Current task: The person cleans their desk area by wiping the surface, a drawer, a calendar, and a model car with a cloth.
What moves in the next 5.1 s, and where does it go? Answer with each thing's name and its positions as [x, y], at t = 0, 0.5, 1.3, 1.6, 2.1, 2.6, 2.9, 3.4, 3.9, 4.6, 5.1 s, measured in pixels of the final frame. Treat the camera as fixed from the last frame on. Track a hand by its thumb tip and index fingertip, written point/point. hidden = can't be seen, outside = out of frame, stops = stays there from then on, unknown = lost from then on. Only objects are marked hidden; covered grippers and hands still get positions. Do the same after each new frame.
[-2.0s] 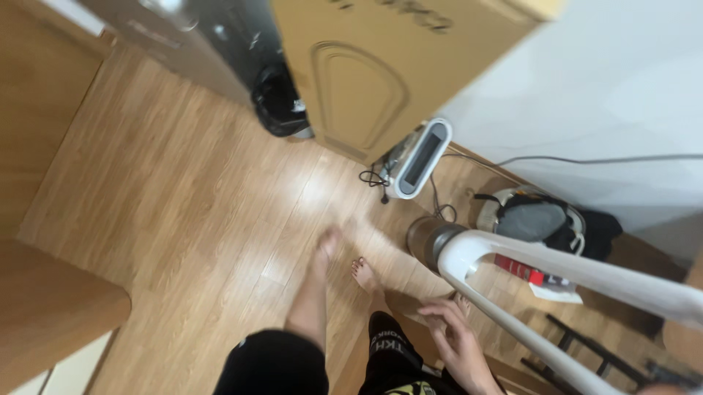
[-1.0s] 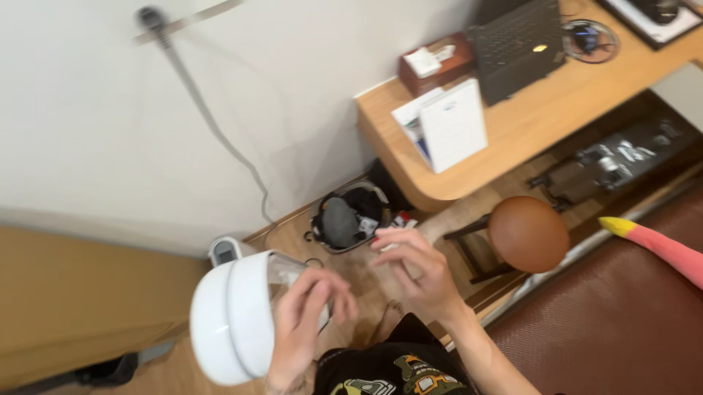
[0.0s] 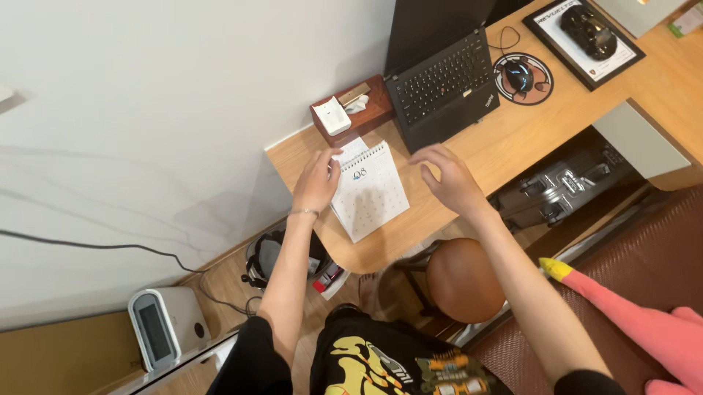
white paper tissue: [357, 104] [357, 104] [359, 110] [362, 107] [375, 94] [389, 86] [397, 85] [411, 69] [519, 44] [585, 170] [553, 128]
left hand: [338, 163]/[340, 152] [364, 142]/[364, 125] [359, 146]/[365, 133] [358, 149]/[364, 132] [361, 152]/[368, 127] [363, 151]/[371, 125] [364, 150]/[372, 124] [360, 147]/[370, 122] [372, 130]/[380, 112] [522, 156]/[527, 155] [508, 109]/[515, 106]
right hand: [423, 166]/[414, 161] [394, 112]/[384, 106] [370, 115]/[370, 114] [376, 107]/[372, 109] [388, 97]/[383, 96] [404, 89]/[394, 89] [412, 90]/[403, 89] [417, 70]/[412, 65] [489, 84]/[488, 63] [604, 161]/[606, 131] [558, 164]/[573, 137]

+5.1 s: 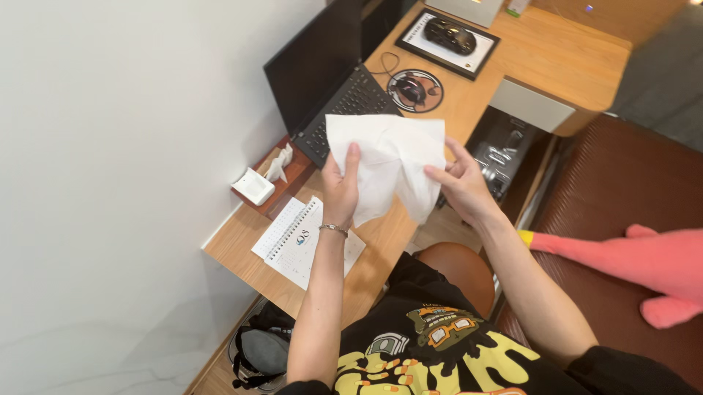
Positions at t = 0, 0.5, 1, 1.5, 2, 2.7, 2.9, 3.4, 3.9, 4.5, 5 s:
white paper tissue: [387, 161] [393, 100] [390, 67] [378, 62] [371, 61] [433, 45] [456, 41] [613, 80] [583, 112] [569, 94] outside
left hand: [356, 147]/[365, 138] [393, 112]/[355, 71] [384, 66]/[395, 72] [359, 67]/[380, 72] [365, 49]/[369, 41] [412, 33]/[415, 21] [439, 36]/[443, 34] [519, 64]/[522, 61] [559, 67]/[558, 66] [574, 17]/[572, 3] outside
right hand: [428, 170]/[431, 138] [409, 90]/[405, 49] [386, 26]/outside [382, 45]/[370, 17] [376, 71]/[366, 54] [435, 48]/[430, 51] [459, 31]/[452, 39] [620, 77]/[615, 80] [600, 114]/[590, 111] [587, 97]/[578, 96] outside

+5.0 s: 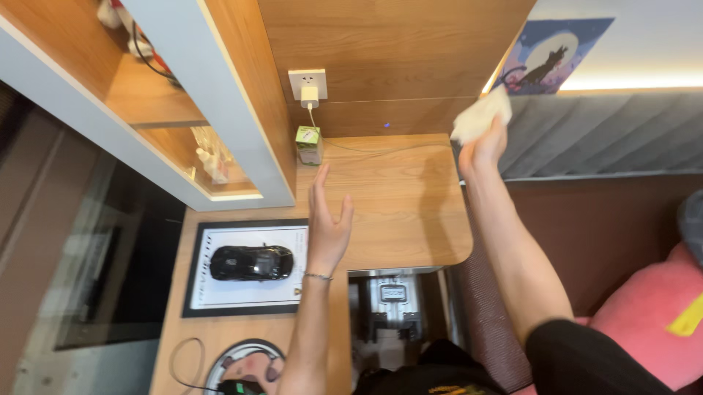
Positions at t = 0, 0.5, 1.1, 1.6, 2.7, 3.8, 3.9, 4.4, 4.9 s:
white paper tissue: [480, 116] outside outside outside outside [211, 15] [206, 1] [226, 17] [294, 170]
left hand: [349, 195]/[325, 164] [387, 170]/[358, 142] [385, 148]/[352, 112] [292, 122]/[243, 82] [277, 118]/[231, 79] [264, 123]/[224, 79] [261, 125]/[225, 76] [244, 123]/[234, 87] [251, 125]/[239, 82]
right hand: [501, 114]/[492, 99] outside outside outside outside [218, 56]/[199, 17] [219, 43]/[196, 6] [229, 58]/[223, 18] [297, 155]/[284, 151]

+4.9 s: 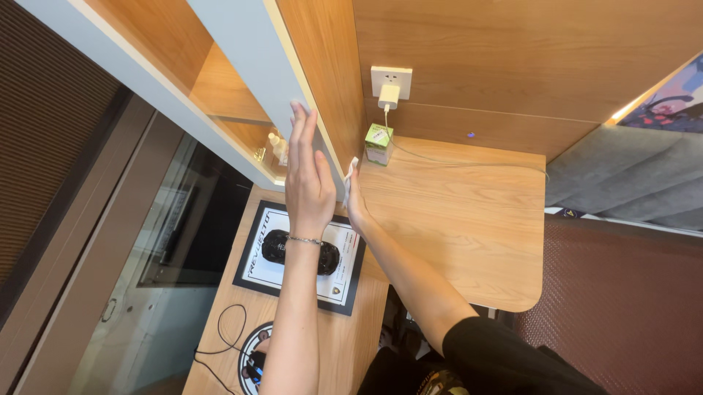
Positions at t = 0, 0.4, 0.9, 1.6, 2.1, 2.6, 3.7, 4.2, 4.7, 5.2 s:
white paper tissue: [350, 181] [350, 92] [351, 104] [398, 169] [420, 124] [368, 110] [469, 107] [522, 128] [603, 58] [634, 23]
left hand: [313, 153]/[311, 108] [323, 153]/[316, 108] [327, 152]/[319, 112] [323, 155]/[312, 115] [318, 155]/[302, 116] [328, 150]/[312, 119] [355, 152]/[334, 111] [432, 225]/[426, 183] [440, 261]/[428, 225] [436, 276]/[421, 232]
right hand: [356, 169]/[345, 157] [352, 96]/[349, 76] [355, 107]/[349, 91] [409, 166]/[398, 165] [428, 142]/[415, 132] [389, 135]/[365, 120] [490, 126]/[465, 116] [537, 152]/[519, 141] [596, 97]/[569, 76] [620, 61]/[603, 35]

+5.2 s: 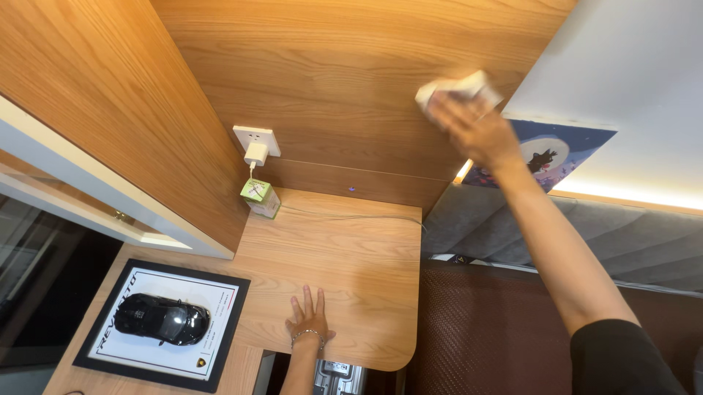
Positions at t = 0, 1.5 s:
white paper tissue: [456, 94] [437, 72]
left hand: [334, 335]/[320, 288] [313, 324]/[310, 284]
right hand: [456, 125]/[432, 105] [448, 98]/[421, 82]

